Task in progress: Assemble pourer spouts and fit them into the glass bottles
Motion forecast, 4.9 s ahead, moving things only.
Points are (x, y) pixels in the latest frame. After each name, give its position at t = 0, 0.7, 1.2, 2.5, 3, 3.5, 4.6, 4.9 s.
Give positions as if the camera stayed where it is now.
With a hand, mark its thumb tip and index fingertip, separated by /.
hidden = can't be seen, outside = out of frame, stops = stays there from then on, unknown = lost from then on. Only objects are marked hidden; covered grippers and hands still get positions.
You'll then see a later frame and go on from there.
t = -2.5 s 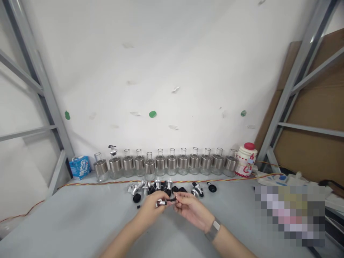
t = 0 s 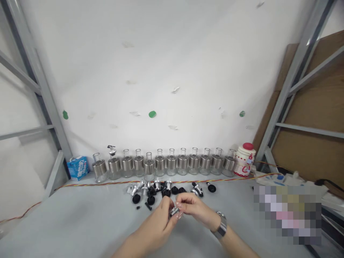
glass bottle with steel sleeve: (205, 163) (205, 163) (205, 163) (205, 163) (205, 163) (205, 163) (207, 175) (178, 220)
silver and black pourer spout: (174, 211) (172, 207) (173, 210) (162, 210) (162, 203) (164, 196) hidden hidden
small black spout lever: hidden (175, 205) (175, 202) (167, 202) (166, 200) hidden hidden hidden
left hand: (177, 212)/(176, 212) (174, 209)/(177, 211) (173, 200)/(174, 208) (169, 192)/(165, 204) (173, 203)/(164, 203) (166, 198)/(167, 191) (148, 177)/(166, 180) (151, 178)/(169, 183)
right hand: (178, 204)/(180, 209) (177, 197)/(182, 205) (177, 195)/(182, 204) (181, 186)/(177, 192) (180, 186)/(177, 191) (203, 168)/(205, 163) (199, 180)/(208, 169) (176, 233)/(179, 204)

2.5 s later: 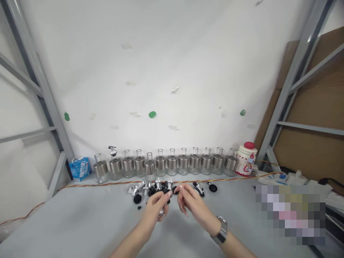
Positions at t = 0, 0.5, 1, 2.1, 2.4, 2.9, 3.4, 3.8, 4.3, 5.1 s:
glass bottle with steel sleeve: (206, 163) (206, 163) (206, 163) (207, 175) (178, 219) (175, 219) (175, 216) (174, 219) (166, 228) (166, 228)
silver and black pourer spout: (212, 188) (212, 188) (212, 188) (212, 188) (212, 188) (209, 185) (197, 182) (175, 189) (179, 177) (177, 174)
silver and black pourer spout: (162, 209) (163, 203) (165, 195) hidden hidden hidden hidden hidden hidden hidden
left hand: (169, 192)/(165, 203) (174, 203)/(165, 203) (167, 198)/(168, 191) (149, 177)/(167, 180) (151, 178)/(170, 183) (165, 192)/(173, 185) (181, 229)/(181, 197) (182, 230)/(181, 196) (162, 191)/(163, 189) (158, 217)/(166, 206)
right hand: (181, 186)/(178, 192) (181, 185)/(178, 191) (203, 167)/(206, 162) (200, 180)/(209, 169) (177, 232)/(180, 204) (202, 180)/(211, 183) (201, 173)/(192, 174) (175, 179)/(167, 180) (175, 162)/(169, 159) (149, 192)/(144, 203)

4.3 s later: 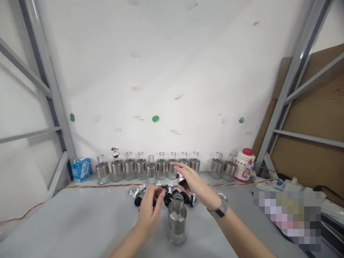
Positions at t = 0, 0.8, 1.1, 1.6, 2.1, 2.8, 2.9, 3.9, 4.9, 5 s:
silver and black pourer spout: (182, 180) (181, 177) (181, 175) (178, 190) (178, 198) (176, 195) (174, 193) (173, 199) (171, 195) (170, 194)
left hand: (164, 194)/(165, 191) (161, 218)/(170, 208) (173, 208)/(168, 198) (185, 214)/(184, 203) (183, 213)/(184, 199) (179, 208)/(184, 198) (177, 206)/(181, 195) (172, 210)/(173, 196) (175, 206)/(165, 184) (175, 205)/(167, 185)
right hand: (177, 166)/(171, 162) (154, 193)/(148, 204) (177, 171)/(169, 172) (179, 180)/(170, 179) (177, 190)/(166, 195) (186, 203)/(179, 181) (189, 203)/(181, 183) (175, 207)/(170, 201) (169, 232)/(171, 198) (171, 231)/(171, 200)

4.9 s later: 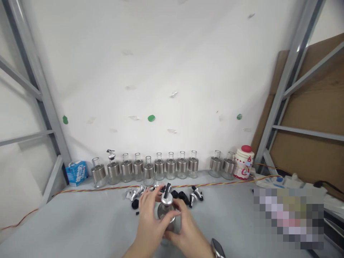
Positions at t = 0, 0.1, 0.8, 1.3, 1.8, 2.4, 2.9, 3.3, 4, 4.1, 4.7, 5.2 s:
glass bottle with steel sleeve: (168, 221) (167, 220) (166, 226) (172, 219) (176, 224) (180, 225) (180, 228) (195, 199) (207, 168) (206, 167) (204, 164) (204, 164)
silver and black pourer spout: (167, 197) (167, 196) (164, 202) (166, 189) (165, 190) (168, 192) (171, 197) (189, 172) (208, 153) (208, 152) (206, 150) (206, 150)
left hand: (173, 208)/(162, 186) (173, 207)/(164, 186) (168, 205)/(170, 199) (174, 205)/(168, 189) (171, 199)/(169, 194) (169, 201)/(169, 186) (171, 198)/(172, 196) (159, 201)/(161, 183) (164, 202)/(168, 189) (164, 202)/(168, 189) stops
right hand: (166, 235)/(169, 200) (169, 234)/(169, 202) (164, 247)/(164, 196) (165, 244)/(161, 211) (172, 235)/(167, 220) (173, 238)/(168, 220) (173, 244)/(167, 225) (182, 203)/(185, 186) (202, 170)/(208, 163) (203, 170)/(208, 166) (191, 163)/(196, 156) (191, 167)/(196, 157)

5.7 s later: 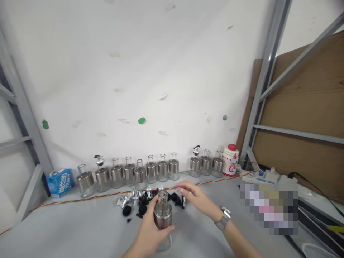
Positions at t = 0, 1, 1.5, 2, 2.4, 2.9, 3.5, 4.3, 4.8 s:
glass bottle with steel sleeve: (163, 220) (164, 223) (162, 225) (164, 226) (167, 231) (167, 225) (165, 231) (163, 239) (162, 249)
silver and black pourer spout: (183, 200) (168, 186) (164, 196) (166, 202) (168, 206) (170, 197) (170, 201) (169, 205) (163, 217)
left hand: (170, 226)/(160, 196) (177, 233)/(170, 204) (177, 231)/(168, 202) (180, 232)/(169, 203) (180, 241)/(170, 200) (171, 242)/(173, 216) (170, 239)/(173, 217) (172, 230)/(164, 193) (166, 238)/(172, 203)
right hand: (180, 191)/(174, 189) (171, 181)/(172, 177) (164, 191)/(164, 189) (166, 196)/(161, 199) (168, 200)/(162, 196) (169, 219)/(171, 187) (169, 212)/(169, 204) (173, 250)/(166, 216) outside/(162, 220)

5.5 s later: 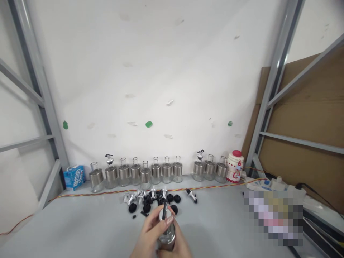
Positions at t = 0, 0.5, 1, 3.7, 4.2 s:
glass bottle with steel sleeve: (166, 236) (170, 237) (174, 238) (190, 170) (190, 170)
glass bottle with steel sleeve: (221, 171) (221, 171) (221, 171) (222, 169) (191, 208)
silver and black pourer spout: (165, 213) (168, 213) (170, 213) (190, 156) (190, 156)

